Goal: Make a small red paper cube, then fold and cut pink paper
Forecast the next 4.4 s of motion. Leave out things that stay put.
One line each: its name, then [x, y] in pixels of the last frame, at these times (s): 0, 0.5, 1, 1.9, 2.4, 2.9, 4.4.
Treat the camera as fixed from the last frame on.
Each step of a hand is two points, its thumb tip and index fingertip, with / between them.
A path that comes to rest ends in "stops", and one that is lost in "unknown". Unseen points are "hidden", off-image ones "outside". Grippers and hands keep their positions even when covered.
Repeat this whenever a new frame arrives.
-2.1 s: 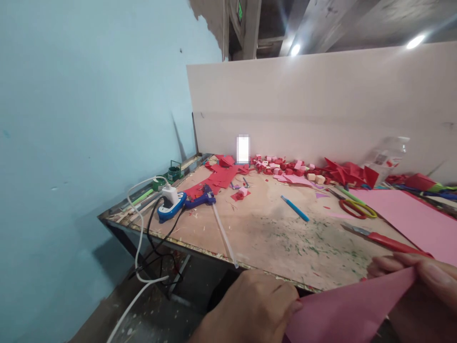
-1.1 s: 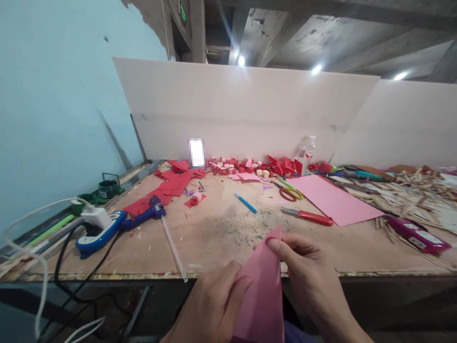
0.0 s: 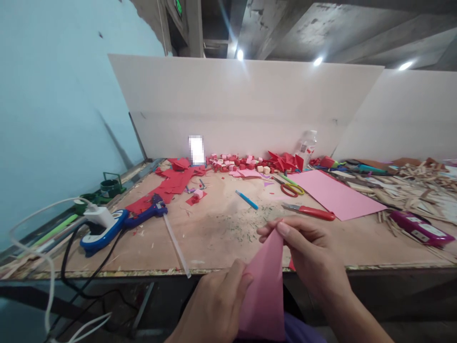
folded pink paper sheet: [264, 297] [261, 287] [258, 286] [249, 288] [244, 284] [241, 285] [221, 287]
left hand: [261, 273]/[255, 272] [241, 272]/[244, 282] [236, 273]/[240, 287] [222, 270]/[229, 281] [215, 270]/[224, 278] [209, 270]/[218, 270] [182, 248]/[187, 265]
right hand: [278, 226]/[272, 229] [269, 232]/[264, 234] [265, 246]/[260, 246] [258, 260]/[255, 275] [257, 269]/[253, 274] [255, 271]/[252, 278] [256, 275]/[264, 300]

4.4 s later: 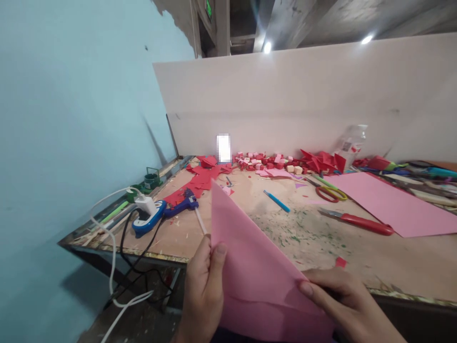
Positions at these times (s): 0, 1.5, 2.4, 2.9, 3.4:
folded pink paper sheet: [257, 286] [247, 271] [276, 248] [292, 235] [283, 242]
left hand: [219, 240]/[222, 258] [215, 225]/[213, 223] [221, 245]/[230, 245] [270, 230]/[271, 227] [257, 227]/[259, 221]
right hand: [297, 281]/[304, 310] [314, 252]/[294, 233] unknown

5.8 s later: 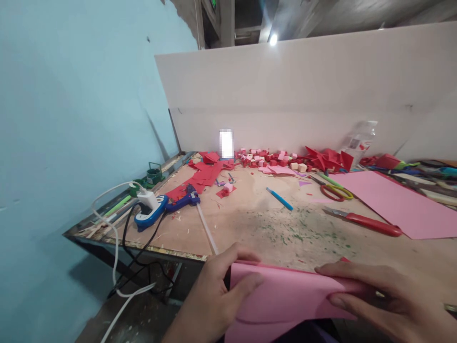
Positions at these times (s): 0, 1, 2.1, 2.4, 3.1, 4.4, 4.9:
folded pink paper sheet: [282, 299] [280, 300] [274, 294] [276, 308] [281, 310] [269, 286] [259, 280]
left hand: [258, 274]/[259, 267] [242, 261]/[243, 266] [245, 256]/[246, 260] [247, 258]/[247, 268] [256, 262]/[260, 279] [238, 246]/[242, 262] [229, 252]/[231, 262]
right hand: [329, 293]/[319, 274] [327, 285]/[316, 277] [315, 276]/[309, 294] [311, 288]/[291, 287] [289, 291]/[285, 302] [292, 284]/[291, 305] [317, 283]/[312, 299]

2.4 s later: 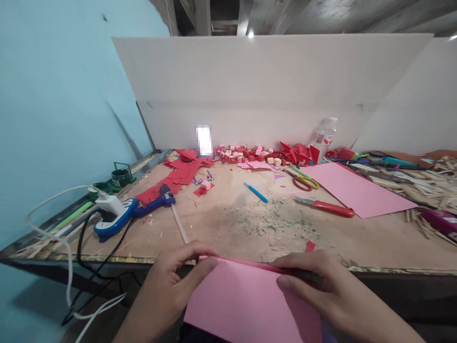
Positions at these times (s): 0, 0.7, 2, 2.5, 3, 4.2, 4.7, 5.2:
folded pink paper sheet: [246, 303] [251, 304] [241, 282] [232, 278] [259, 280] [256, 273] [253, 272] [260, 280]
left hand: [218, 258]/[219, 267] [227, 261]/[232, 276] [209, 247]/[213, 263] [200, 254]/[202, 264] [231, 265]/[237, 280] [230, 267]/[227, 278] [212, 262]/[214, 271] [231, 273]/[229, 287]
right hand: [278, 277]/[262, 279] [259, 283]/[256, 295] [263, 276]/[263, 296] [285, 271]/[281, 286] [276, 273]/[270, 283] [293, 272]/[284, 276] unknown

